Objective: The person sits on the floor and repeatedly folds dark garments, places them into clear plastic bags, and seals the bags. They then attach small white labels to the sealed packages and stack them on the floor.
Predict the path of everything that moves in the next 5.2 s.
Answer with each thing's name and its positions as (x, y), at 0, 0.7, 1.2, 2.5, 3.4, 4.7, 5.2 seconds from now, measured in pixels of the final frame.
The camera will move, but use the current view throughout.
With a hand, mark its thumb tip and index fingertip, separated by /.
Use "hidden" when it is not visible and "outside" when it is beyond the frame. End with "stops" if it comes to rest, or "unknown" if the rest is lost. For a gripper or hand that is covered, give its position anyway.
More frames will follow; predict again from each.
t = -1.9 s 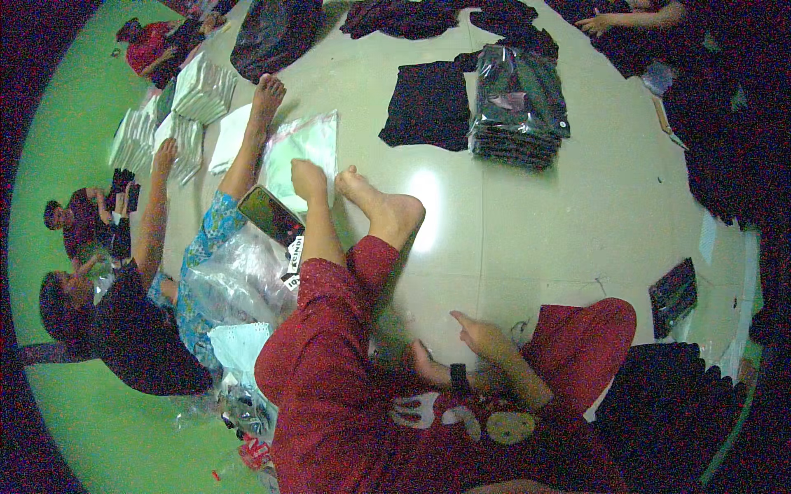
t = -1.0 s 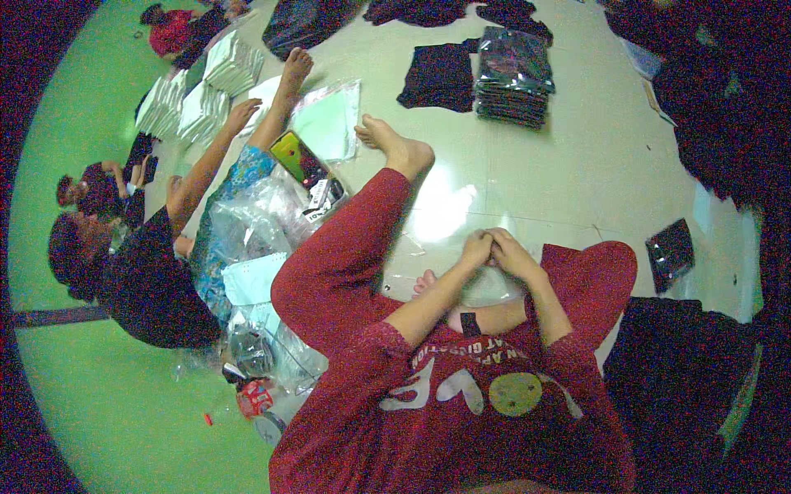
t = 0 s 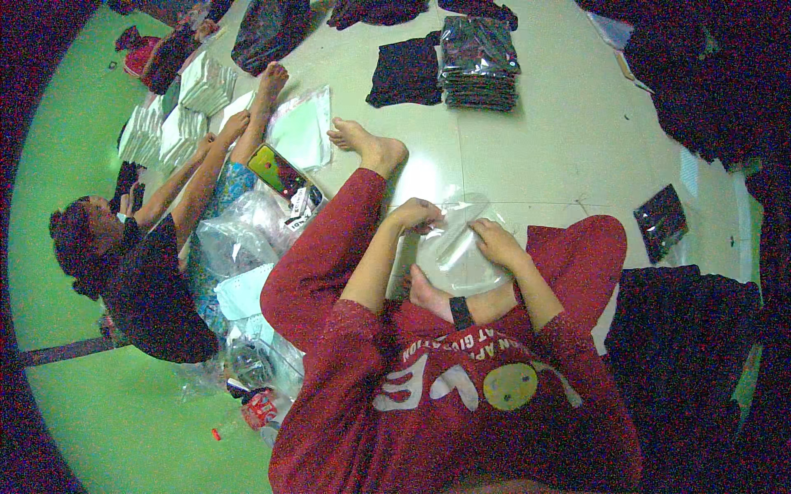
clear plastic bag: (457, 245) (479, 210) (469, 222) (486, 206) (496, 204) (492, 221) (489, 212)
folded black garment: (405, 72) (405, 72) (405, 72) (405, 72) (405, 72) (404, 77) (407, 93)
left hand: (442, 216)/(440, 219) (493, 214)/(488, 216) (482, 227)/(475, 226) (461, 192)/(456, 184) (469, 190)/(478, 181) (386, 67)/(379, 64) (375, 93)/(377, 74)
right hand: (481, 243)/(472, 223) (495, 222)/(493, 193) (494, 236)/(488, 209) (522, 213)/(529, 175) (510, 227)/(502, 185) (504, 245)/(488, 219) (499, 231)/(487, 209)

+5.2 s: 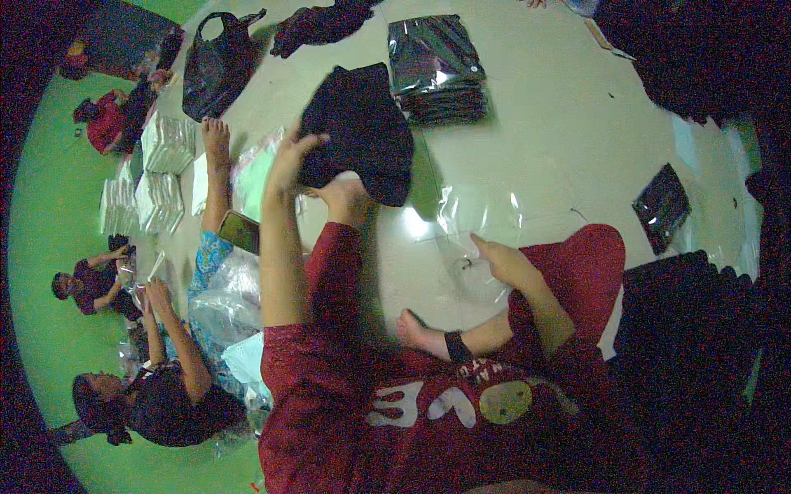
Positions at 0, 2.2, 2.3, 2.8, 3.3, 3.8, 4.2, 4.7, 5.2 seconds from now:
clear plastic bag: (476, 237) (478, 242) (487, 232) (470, 231) (454, 215) (438, 198) (441, 192) (441, 194) (451, 186)
folded black garment: (358, 133) (417, 277) (425, 293) (440, 314) (434, 277) (444, 254) (455, 249) (454, 243) (452, 204)
left hand: (324, 142)/(323, 116) (373, 286)/(387, 263) (382, 305)/(402, 282) (412, 327)/(428, 308) (418, 294)/(420, 273) (438, 275)/(434, 253) (459, 277)/(448, 252) (453, 262)/(444, 242) (453, 224)/(441, 203)
right hand: (489, 256)/(473, 234) (481, 259)/(463, 237) (475, 264)/(460, 238) (475, 256)/(454, 235) (454, 232)/(439, 194) (489, 226)/(511, 185) (479, 246)/(488, 231) (480, 229)/(485, 222) (474, 240)/(476, 234)

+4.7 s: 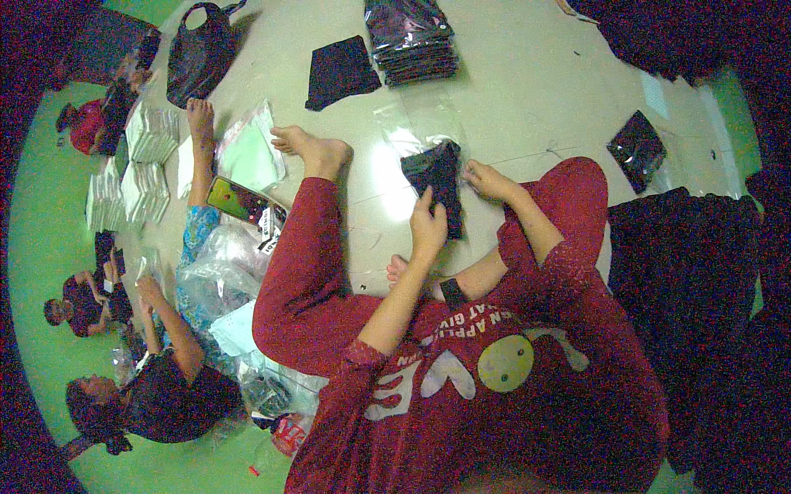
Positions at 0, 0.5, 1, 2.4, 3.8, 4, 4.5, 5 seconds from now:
clear plastic bag: (420, 146) (428, 134) (417, 139) (418, 149) (415, 158) (423, 166) (412, 135) (411, 152)
folded black garment: (436, 185) (431, 149) (422, 148) (419, 154) (415, 162) (423, 164) (412, 134) (411, 152)
left hand: (438, 204)/(427, 188) (434, 169)/(421, 151) (432, 172)/(414, 154) (443, 144)/(426, 120) (388, 201)/(389, 205) (350, 195)/(358, 200) (347, 172)/(352, 176) (440, 140)/(417, 115)
right hand: (460, 175)/(465, 169) (455, 183)/(457, 179) (453, 184)/(454, 181) (458, 186)/(459, 182) (456, 180)/(457, 179) (479, 162)/(476, 164) (475, 136)/(472, 139) (468, 197)/(473, 196)

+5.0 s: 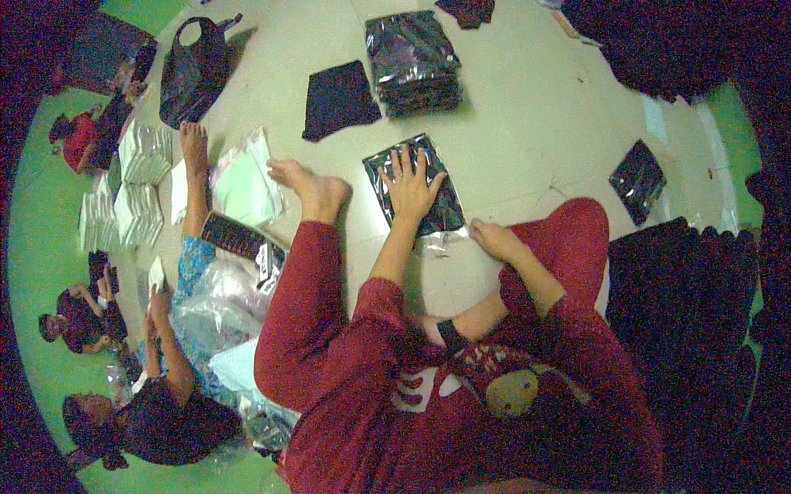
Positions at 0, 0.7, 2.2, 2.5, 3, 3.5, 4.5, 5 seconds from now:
clear plastic bag: (413, 188) (413, 172) (409, 170) (412, 181) (414, 182) (439, 232) (408, 177) (407, 173)
folded black garment: (413, 188) (413, 170) (409, 170) (412, 181) (414, 182) (439, 232) (408, 177) (407, 173)
left hand: (443, 176)/(420, 149) (451, 204)/(431, 176) (322, 257)/(318, 251) (306, 268)/(305, 254) (388, 238)/(391, 228) (371, 217)/(363, 209) (324, 163)/(329, 156) (382, 219)/(379, 220)
right hand: (470, 234)/(475, 231) (476, 229)/(477, 226) (445, 210)/(434, 169) (454, 182)/(445, 149) (486, 175)/(478, 141) (529, 204)/(511, 148) (459, 145)/(456, 144) (454, 192)/(457, 194)

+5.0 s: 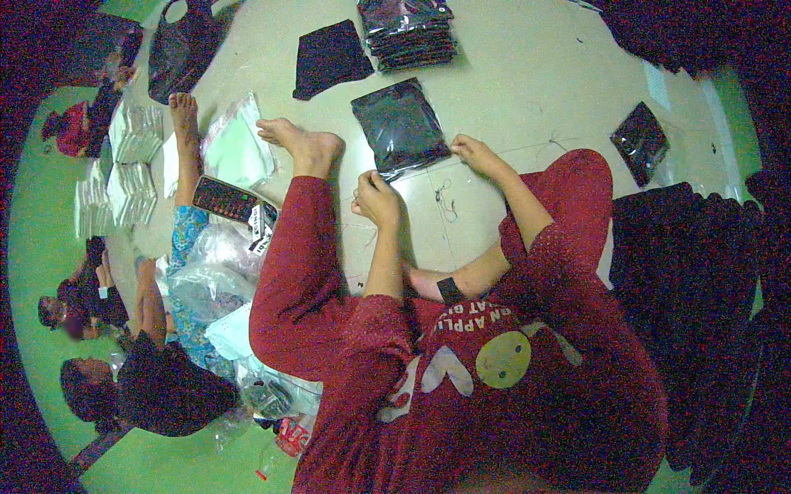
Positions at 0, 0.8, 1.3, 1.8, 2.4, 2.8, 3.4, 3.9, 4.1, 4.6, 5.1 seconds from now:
clear plastic bag: (400, 128) (403, 121) (401, 125) (414, 146) (412, 162) (415, 166) (407, 177) stops
folded black garment: (400, 128) (403, 121) (401, 125) (414, 146) (412, 162) (415, 166) (407, 177) stops
left hand: (375, 174)/(373, 176) (415, 170)/(410, 148) (441, 170)/(434, 138) (360, 118)/(365, 105) (446, 167)/(420, 136) (421, 160)/(395, 135) (244, 234)/(241, 232) (227, 319)/(205, 327) (234, 315)/(217, 322) (214, 322)/(190, 326) (363, 276)/(347, 263)
right hand: (450, 146)/(452, 148) (449, 149)/(450, 151) (501, 137)/(493, 124) (509, 141)/(501, 123) (494, 151)/(487, 134) (488, 158)/(479, 142) (495, 153)/(485, 139) (491, 157)/(480, 143) (492, 158)/(481, 144) (485, 156)/(476, 140) (500, 155)/(491, 140)

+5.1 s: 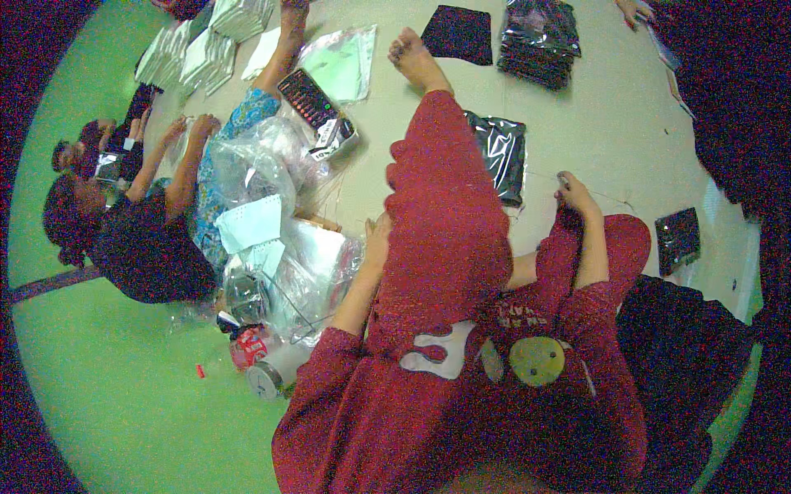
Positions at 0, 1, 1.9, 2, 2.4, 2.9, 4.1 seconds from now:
pale blue sheet of size stickers: (263, 257) (269, 266) (533, 134) (544, 144) (546, 156) (538, 158) (536, 173)
left hand: (404, 225)/(394, 207) (299, 253)/(291, 246) (480, 181)/(499, 170) (507, 185)/(527, 178) (506, 187)/(516, 179) (488, 178)/(499, 176) (519, 183)/(522, 169)
right hand: (562, 188)/(559, 172) (553, 191)/(552, 174) (563, 187)/(553, 153) (575, 193)/(560, 151) (568, 188)/(546, 146) (544, 195)/(531, 167) (521, 191)/(511, 178)

